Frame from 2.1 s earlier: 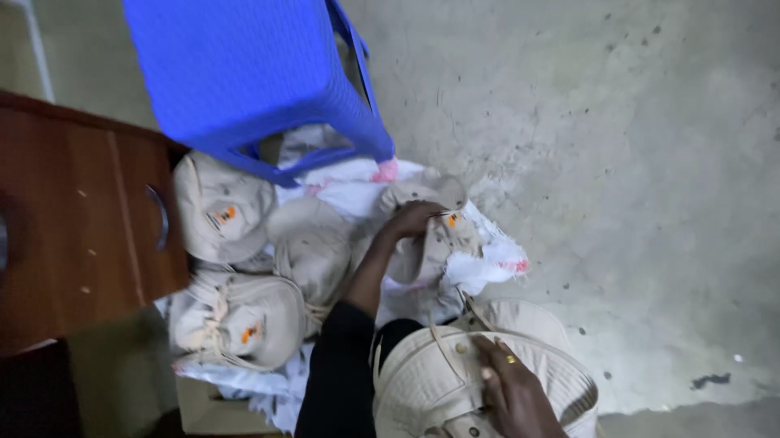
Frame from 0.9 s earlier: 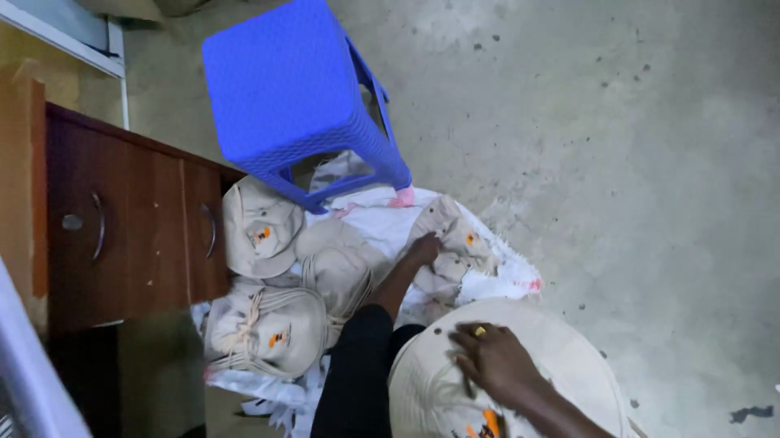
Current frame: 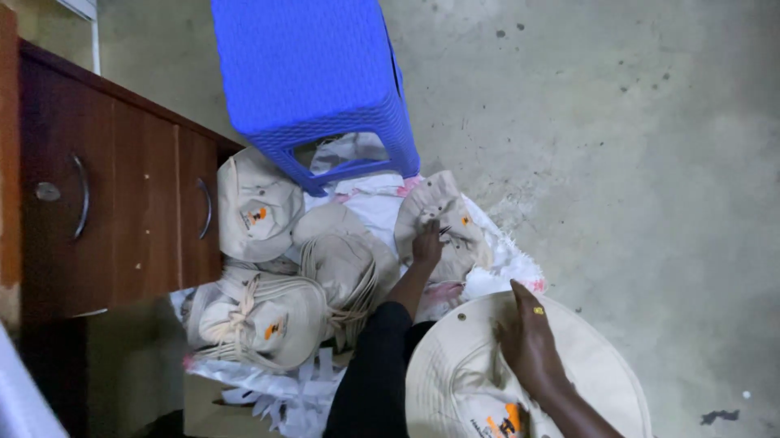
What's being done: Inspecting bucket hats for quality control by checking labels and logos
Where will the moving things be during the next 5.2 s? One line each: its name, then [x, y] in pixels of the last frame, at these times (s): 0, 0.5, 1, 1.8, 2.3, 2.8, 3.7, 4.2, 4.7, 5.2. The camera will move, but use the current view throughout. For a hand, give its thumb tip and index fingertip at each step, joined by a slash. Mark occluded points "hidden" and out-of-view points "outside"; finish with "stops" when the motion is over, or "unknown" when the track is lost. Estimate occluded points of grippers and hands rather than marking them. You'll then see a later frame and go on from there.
beige bucket hat with orange logo: [258, 204] [258, 204] [248, 204] [366, 307] outside outside outside outside outside outside
beige bucket hat with orange logo: [441, 229] [528, 251] [488, 258] [511, 262] [598, 293] outside outside outside outside outside
small thread snips: [441, 231] hidden hidden [293, 318] outside outside outside outside outside outside
left hand: [446, 234]/[440, 214] [478, 291]/[486, 290] [273, 213]/[279, 227] [298, 298]/[308, 292] outside outside outside outside outside outside
right hand: [508, 322]/[517, 280] [490, 319]/[519, 276] [512, 329]/[498, 296] [520, 354]/[505, 316] [623, 374]/[627, 358] outside [575, 315]/[565, 303] [560, 375]/[552, 354] outside outside

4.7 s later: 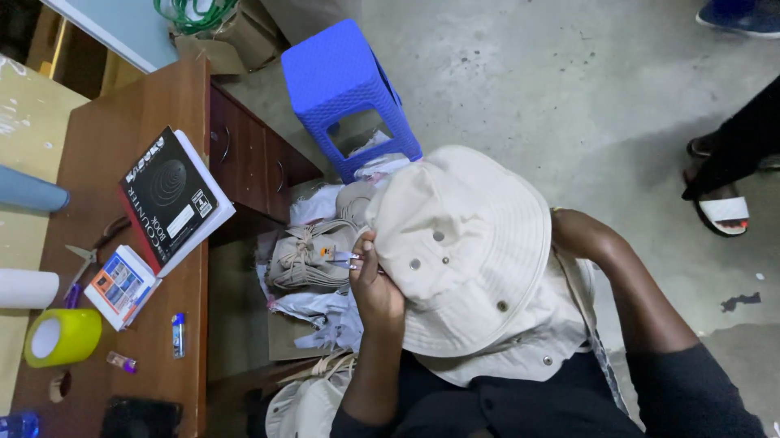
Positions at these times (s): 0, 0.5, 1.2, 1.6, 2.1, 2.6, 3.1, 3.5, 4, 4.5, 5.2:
beige bucket hat with orange logo: [457, 249] [498, 237] [455, 278] [460, 274] [453, 275] [455, 277] stops
beige bucket hat with orange logo: [542, 328] [560, 260] stops
small thread snips: [347, 260] [397, 262] [406, 262] [450, 285] [457, 321] [462, 322] [464, 319] stops
left hand: [368, 244]/[372, 234] [429, 246]/[427, 232] [423, 249]/[417, 251] [451, 295]/[434, 254] [460, 329]/[451, 305] [464, 330]/[455, 306] [464, 329]/[457, 305] [470, 328]/[462, 307] stops
right hand: [535, 233]/[535, 233] [495, 293]/[474, 292] [518, 256]/[479, 262] [490, 284]/[485, 270] [480, 290]/[472, 282] [485, 294]/[481, 282] stops

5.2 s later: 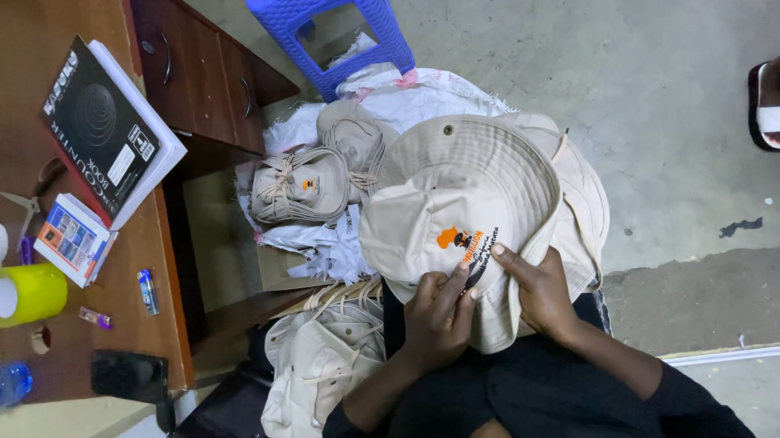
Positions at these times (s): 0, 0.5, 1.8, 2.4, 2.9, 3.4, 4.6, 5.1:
left hand: [471, 292]/[464, 265] [472, 290]/[466, 263] [472, 295]/[467, 267] [473, 290]/[469, 264] [476, 286]/[471, 261] [463, 278]/[461, 259] stops
right hand: [495, 250]/[490, 231] [495, 248]/[489, 228] [493, 246]/[474, 237] [489, 256]/[476, 244] [488, 262]/[479, 245] [490, 253]/[478, 234] [486, 263]/[488, 232] [483, 262]/[487, 231]

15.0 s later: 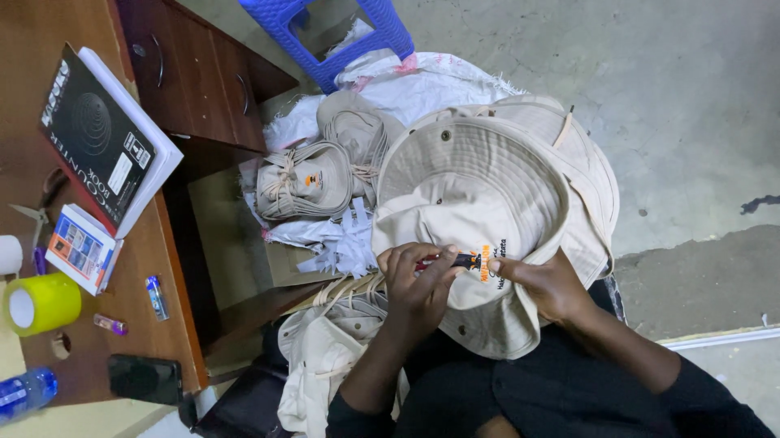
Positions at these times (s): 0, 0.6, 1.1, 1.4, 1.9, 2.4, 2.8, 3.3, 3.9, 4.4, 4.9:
right hand: [486, 271]/[487, 241] [483, 274]/[485, 244] [481, 271]/[482, 239] [488, 266]/[484, 239] [494, 260]/[492, 231] [491, 257]/[491, 224] [492, 256]/[493, 226] [493, 260]/[493, 231] [490, 255]/[493, 223] [491, 261]/[495, 227] [491, 266]/[487, 240]

